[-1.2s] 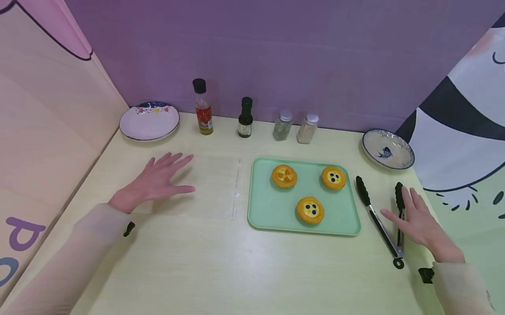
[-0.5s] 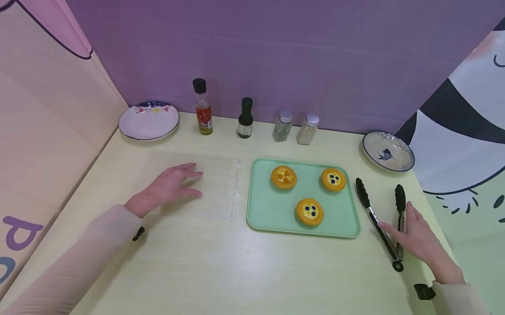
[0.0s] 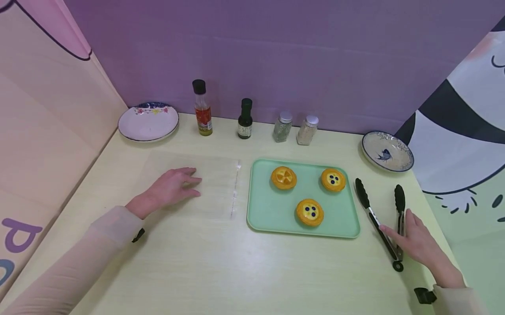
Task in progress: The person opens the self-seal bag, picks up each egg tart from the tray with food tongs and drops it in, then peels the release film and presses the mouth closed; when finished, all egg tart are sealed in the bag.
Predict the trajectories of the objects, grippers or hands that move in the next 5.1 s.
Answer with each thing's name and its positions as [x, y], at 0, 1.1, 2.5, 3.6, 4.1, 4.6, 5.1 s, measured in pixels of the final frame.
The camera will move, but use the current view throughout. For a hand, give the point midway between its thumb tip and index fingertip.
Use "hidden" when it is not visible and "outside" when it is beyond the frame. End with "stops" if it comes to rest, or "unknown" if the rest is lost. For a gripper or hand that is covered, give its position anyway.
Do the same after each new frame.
black-tipped metal food tongs: [387, 225] [387, 224] [376, 202] [348, 185] [293, 178] [264, 177] [248, 177]
egg tart with three blueberries: [333, 179] [333, 179] [333, 179] [316, 166] [262, 168] [236, 173] [219, 173]
left hand: [194, 187] [190, 177] [187, 170] stops
right hand: [385, 215] [380, 226] [376, 213] [349, 193] [298, 184] [270, 181] [255, 178]

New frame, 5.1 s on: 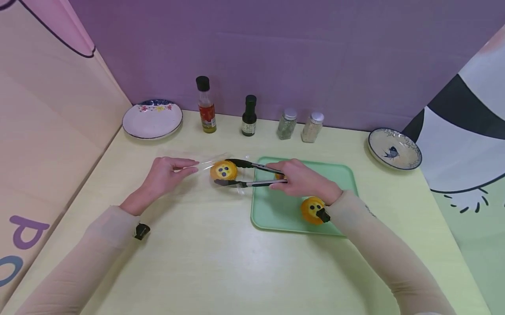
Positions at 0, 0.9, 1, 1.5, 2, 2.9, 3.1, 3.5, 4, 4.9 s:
black-tipped metal food tongs: [252, 175] [226, 173] [223, 174] [221, 172] [215, 173] [208, 174] [210, 174] [206, 175] [205, 175] [224, 174]
egg tart with three blueberries: [223, 171] [201, 171] [200, 173] [196, 172] [192, 174] [183, 172] stops
right hand: [259, 177] [234, 173] [233, 172] [230, 170] [225, 171] [218, 172] [218, 173] [215, 173] [214, 173] [233, 171]

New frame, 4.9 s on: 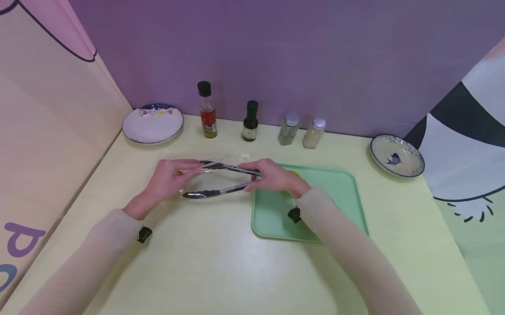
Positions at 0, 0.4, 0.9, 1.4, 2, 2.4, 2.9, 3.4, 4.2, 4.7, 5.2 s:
black-tipped metal food tongs: [225, 179] [245, 177] [278, 173] [313, 173] [345, 199] [359, 225] [357, 232] [356, 226] [320, 184] [285, 175] [256, 172]
egg tart with three blueberries: [316, 218] [316, 218] [316, 218] [316, 218] [316, 218] [316, 218] [316, 218] [318, 209] [284, 174] [251, 172] [224, 172]
right hand: [234, 177] [252, 176] [285, 175] [320, 178] [351, 204] [365, 228] [363, 236] [362, 231] [328, 190] [293, 176] [264, 171]

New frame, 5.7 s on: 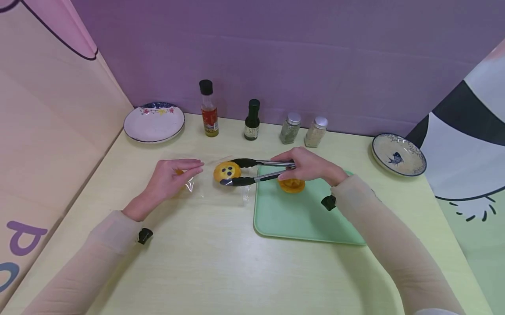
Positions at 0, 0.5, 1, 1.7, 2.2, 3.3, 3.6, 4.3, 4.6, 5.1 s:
black-tipped metal food tongs: [259, 171] [244, 174] [245, 173] [227, 174] [223, 171] [219, 170] [228, 171] [237, 176] [235, 170] [240, 173]
egg tart with three blueberries: [227, 172] [215, 175] [215, 176] [201, 174] [199, 170] [196, 170] [196, 171] [202, 167] stops
left hand: [196, 168] [197, 167] [195, 167] [196, 168] [198, 168] [198, 167] [198, 166] [195, 164] [195, 162] [193, 157]
right hand: [265, 170] [252, 171] [252, 171] [238, 172] [234, 170] [229, 170] [238, 171] [246, 175] [244, 171] [248, 171]

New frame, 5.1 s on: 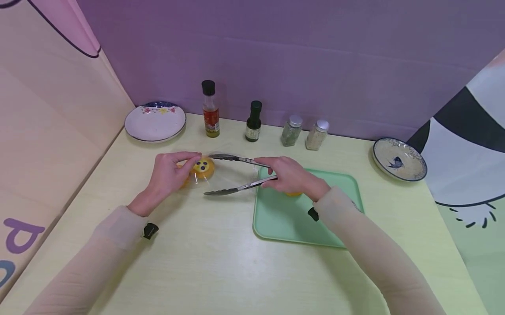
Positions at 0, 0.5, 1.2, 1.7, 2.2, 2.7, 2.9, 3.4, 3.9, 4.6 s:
black-tipped metal food tongs: [241, 174] [254, 174] [302, 175] [332, 189] [326, 196] [326, 192] [320, 188] [292, 182] [275, 181] [256, 180]
egg tart with yellow fruit chunks: [293, 190] [293, 190] [293, 190] [293, 190] [293, 190] [294, 183] [286, 180] [259, 179] [243, 180] [224, 180]
left hand: [194, 158] [194, 158] [196, 161] [198, 164] [199, 166] stops
right hand: [249, 173] [263, 174] [310, 180] [340, 194] [333, 200] [332, 196] [327, 193] [301, 184] [284, 180] [266, 179]

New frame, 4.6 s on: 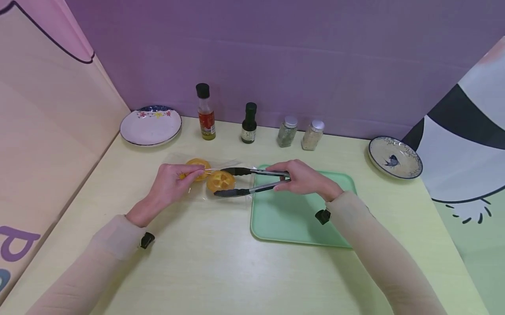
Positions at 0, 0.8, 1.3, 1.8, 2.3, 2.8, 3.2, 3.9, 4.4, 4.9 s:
black-tipped metal food tongs: [252, 181] [241, 182] [243, 184] [266, 182] [299, 182] [347, 188] [385, 204] [414, 220] [408, 217] [402, 231]
egg tart with yellow fruit chunks: [220, 182] [209, 188] stops
right hand: [262, 180] [249, 179] [251, 179] [274, 178] [307, 185] [353, 196] [388, 216] [411, 232] [402, 230] [391, 239]

